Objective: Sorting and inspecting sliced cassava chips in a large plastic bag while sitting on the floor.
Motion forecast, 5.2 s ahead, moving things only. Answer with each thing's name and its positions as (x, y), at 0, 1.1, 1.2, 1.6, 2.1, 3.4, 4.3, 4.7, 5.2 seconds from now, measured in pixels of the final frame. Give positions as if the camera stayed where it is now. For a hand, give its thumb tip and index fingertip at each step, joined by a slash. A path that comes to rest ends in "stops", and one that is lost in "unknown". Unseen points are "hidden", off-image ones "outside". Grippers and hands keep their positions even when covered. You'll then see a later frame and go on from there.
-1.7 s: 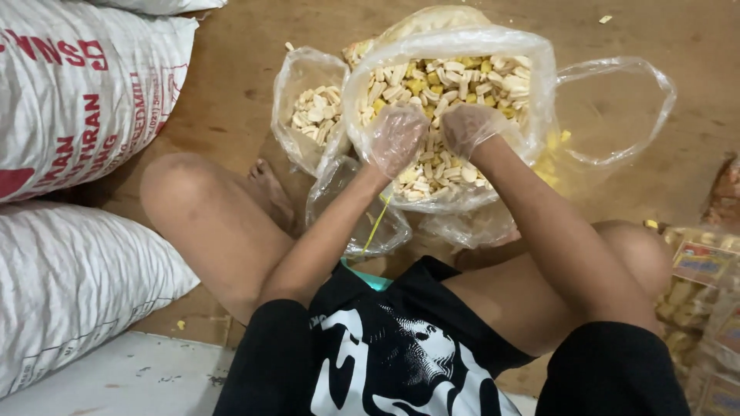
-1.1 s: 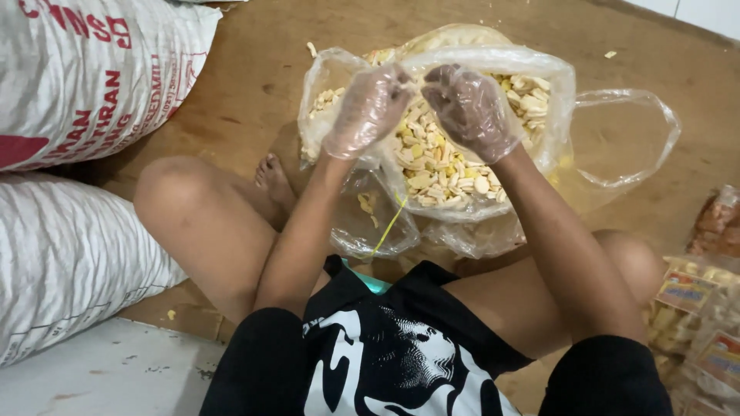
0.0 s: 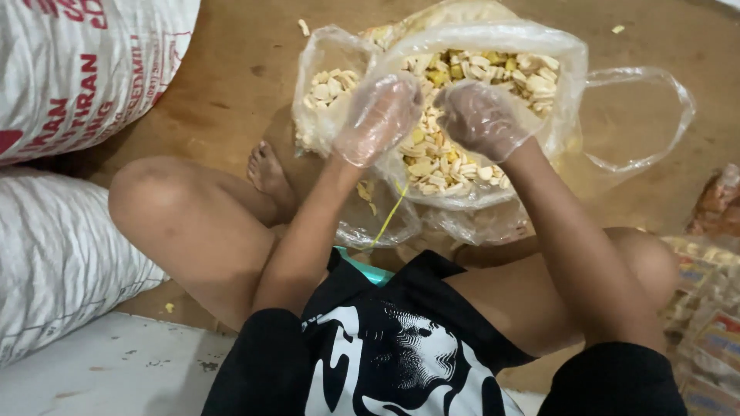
handful of pale cassava chips: hidden hidden hidden (377, 56) (324, 69) hidden hidden hidden hidden
handful of pale cassava chips: hidden hidden hidden hidden hidden hidden (477, 112) (441, 90) (343, 69)
left hand: (410, 108)/(410, 103) (417, 112)/(420, 115) (422, 102)/(428, 87) (366, 72)/(371, 59) (327, 64)/(331, 57) (457, 116)/(455, 122) (465, 108)/(469, 114) (430, 101)/(426, 89) (348, 74)/(340, 62)
right hand: (446, 115)/(444, 108) (441, 105)/(450, 107) (445, 94)/(452, 93) (395, 74)/(392, 57) (335, 75)/(324, 57) (487, 164)/(493, 157) (482, 129)/(489, 115) (460, 98)/(456, 83) (374, 79)/(359, 63)

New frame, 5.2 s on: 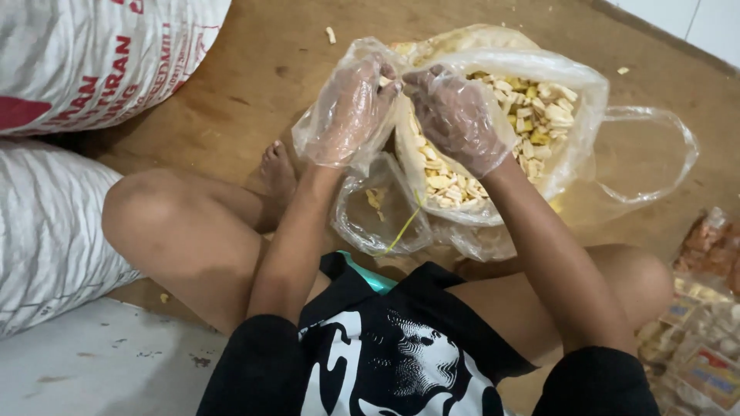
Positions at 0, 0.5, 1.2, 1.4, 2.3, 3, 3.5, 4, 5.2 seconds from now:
left hand: (394, 89)/(388, 77) (371, 87)/(369, 80) (455, 129)/(458, 132) (447, 140)/(443, 133) (451, 148)/(447, 143) (399, 86)/(400, 68) (364, 69)/(362, 63) (420, 107)/(427, 107) (455, 111)/(451, 124)
right hand: (420, 96)/(409, 80) (408, 89)/(397, 75) (475, 161)/(475, 144) (470, 173)/(470, 155) (466, 164)/(464, 147) (434, 95)/(427, 88) (422, 75)/(415, 58) (456, 114)/(452, 102) (447, 137)/(452, 137)

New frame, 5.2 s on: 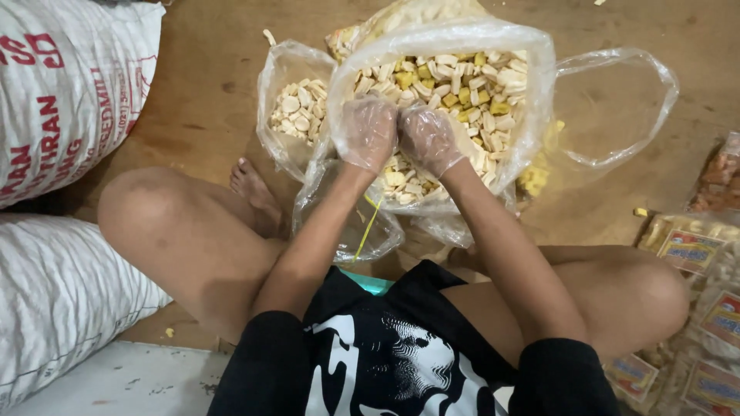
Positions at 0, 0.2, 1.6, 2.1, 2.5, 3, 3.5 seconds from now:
left hand: (395, 98)/(395, 112) (386, 100)/(394, 112) (331, 88)/(330, 83) (388, 110)/(395, 101) (375, 100)/(363, 89) (392, 97)/(396, 104) (385, 101)/(383, 96)
right hand: (398, 124)/(404, 122) (400, 122)/(404, 119) (353, 83)/(345, 70) (424, 133)/(428, 120) (406, 134)/(412, 125) (390, 134)/(400, 122) (383, 127)/(389, 111)

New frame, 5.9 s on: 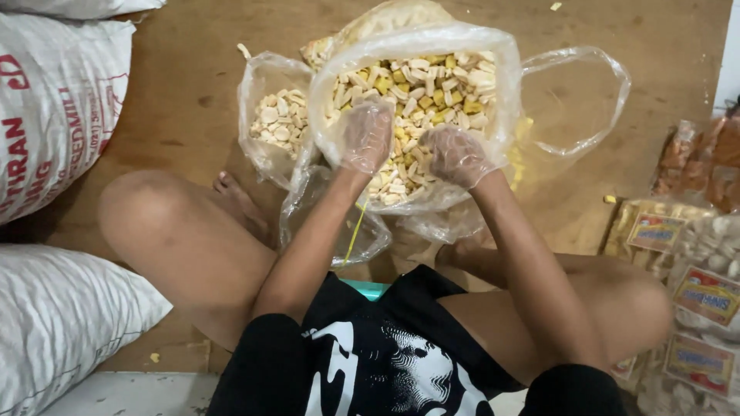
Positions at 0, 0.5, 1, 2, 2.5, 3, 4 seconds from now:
left hand: (383, 121)/(383, 126) (362, 99)/(361, 88) (390, 102)/(391, 113) (256, 97)/(246, 88) (365, 116)/(363, 105) (378, 122)/(381, 132) (353, 106)/(364, 94)
right hand: (432, 159)/(424, 143) (405, 166)/(411, 157) (396, 125)/(401, 123) (292, 93)/(281, 79) (390, 118)/(378, 101) (385, 151)/(387, 144) (392, 121)/(397, 113)

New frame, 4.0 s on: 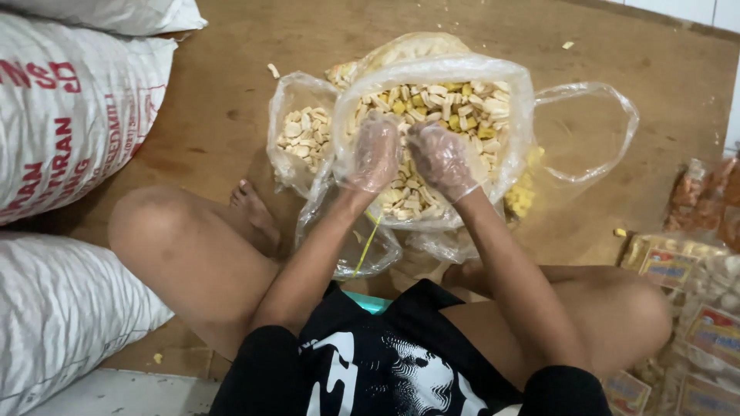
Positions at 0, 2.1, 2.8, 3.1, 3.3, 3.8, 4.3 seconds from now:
left hand: (368, 126)/(379, 116) (370, 112)/(371, 100) (378, 134)/(375, 121) (395, 133)/(390, 125) (383, 136)/(389, 114) (289, 126)/(281, 117) (288, 122)/(278, 118)
right hand: (403, 142)/(408, 134) (410, 153)/(417, 132) (387, 148)/(395, 144) (395, 140)/(400, 135) (388, 127)/(390, 117) (318, 117)/(322, 105) (311, 109)/(302, 87)

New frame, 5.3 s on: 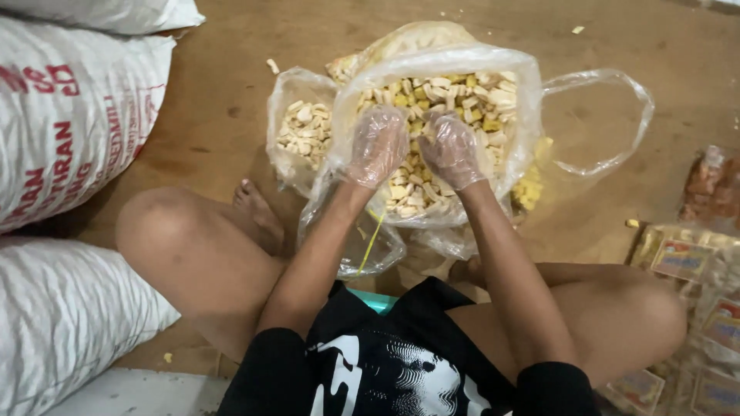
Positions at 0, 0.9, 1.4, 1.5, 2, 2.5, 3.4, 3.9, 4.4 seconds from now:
handful of pale cassava chips: hidden hidden (391, 116) (382, 111) (298, 107) hidden hidden hidden hidden
left hand: (365, 119)/(374, 105) (366, 115)/(372, 106) (375, 124)/(383, 108) (360, 119)/(363, 104) (298, 122)/(293, 117) (310, 127)/(302, 131) (393, 161)/(393, 170) (383, 152)/(380, 151) (364, 133)/(356, 126)
right hand: (418, 137)/(422, 117) (410, 132)/(413, 130) (392, 109)/(390, 103) (387, 103)/(382, 95) (304, 105)/(306, 97) (332, 101)/(330, 93) (424, 175)/(426, 172) (401, 175)/(406, 169) (365, 135)/(372, 125)

